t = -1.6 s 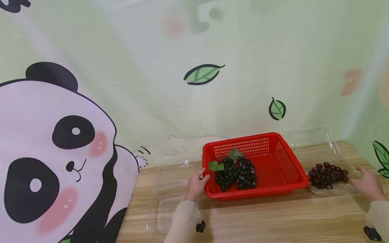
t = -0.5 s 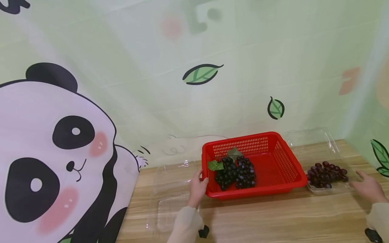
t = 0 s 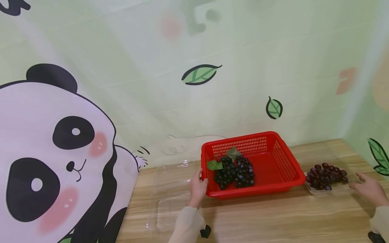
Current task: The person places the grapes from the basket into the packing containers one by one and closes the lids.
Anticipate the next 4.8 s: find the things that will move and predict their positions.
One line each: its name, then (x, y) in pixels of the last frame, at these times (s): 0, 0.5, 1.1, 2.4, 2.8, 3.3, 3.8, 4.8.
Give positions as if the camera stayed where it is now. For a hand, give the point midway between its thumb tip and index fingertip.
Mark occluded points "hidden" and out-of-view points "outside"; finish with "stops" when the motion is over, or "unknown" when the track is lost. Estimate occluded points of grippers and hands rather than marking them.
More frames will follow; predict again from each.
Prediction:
clear plastic clamshell container with red grapes: (327, 174) (328, 177) (328, 180) (330, 187) (330, 190) (332, 194) (332, 196) (331, 199)
left hand: (202, 169) (202, 169) (204, 170) (236, 176) (248, 184) (262, 196) (276, 202) (292, 203)
right hand: (341, 173) (341, 175) (342, 178) (345, 188) (346, 192) (349, 197) (350, 199) (349, 203)

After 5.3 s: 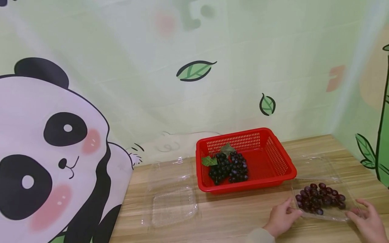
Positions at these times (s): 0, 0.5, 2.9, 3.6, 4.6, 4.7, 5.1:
right hand: (337, 198) (337, 196) (331, 168) (334, 168) (335, 171) (335, 172) (335, 174)

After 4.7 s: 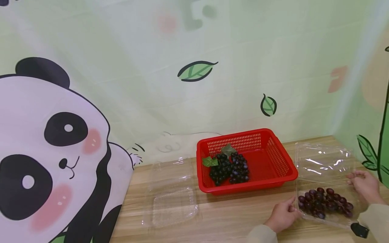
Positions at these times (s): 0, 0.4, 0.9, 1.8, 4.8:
right hand: (337, 173) (337, 175) (338, 175) (339, 168) (350, 177)

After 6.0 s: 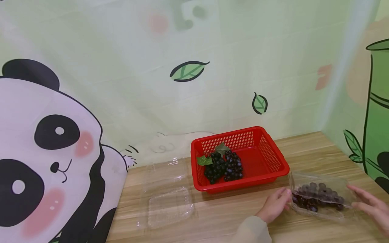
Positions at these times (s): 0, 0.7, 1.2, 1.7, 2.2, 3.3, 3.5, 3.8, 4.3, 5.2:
clear plastic clamshell container with red grapes: (320, 196) (320, 197) (320, 197) (320, 197) (320, 197) (317, 193) stops
left hand: (278, 183) (280, 189) (283, 192) (284, 194) (284, 194) (281, 191) stops

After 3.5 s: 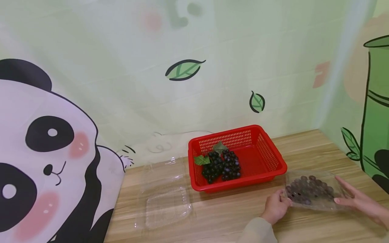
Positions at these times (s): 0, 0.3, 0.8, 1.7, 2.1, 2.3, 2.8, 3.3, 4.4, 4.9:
right hand: (321, 180) (321, 178) (327, 181) (330, 187) (332, 190) (331, 190) (331, 190) (332, 189) (323, 180) (317, 183)

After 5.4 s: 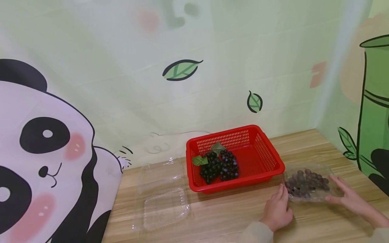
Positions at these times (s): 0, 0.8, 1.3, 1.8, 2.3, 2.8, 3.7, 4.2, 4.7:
clear plastic clamshell container with red grapes: (309, 184) (308, 178) (308, 176) stops
left hand: (279, 191) (279, 188) (280, 186) (282, 187) (282, 187) (275, 190) (263, 198) (253, 197) (237, 191)
right hand: (314, 179) (314, 174) (313, 171) (312, 170) (312, 169) (298, 160) (265, 162) stops

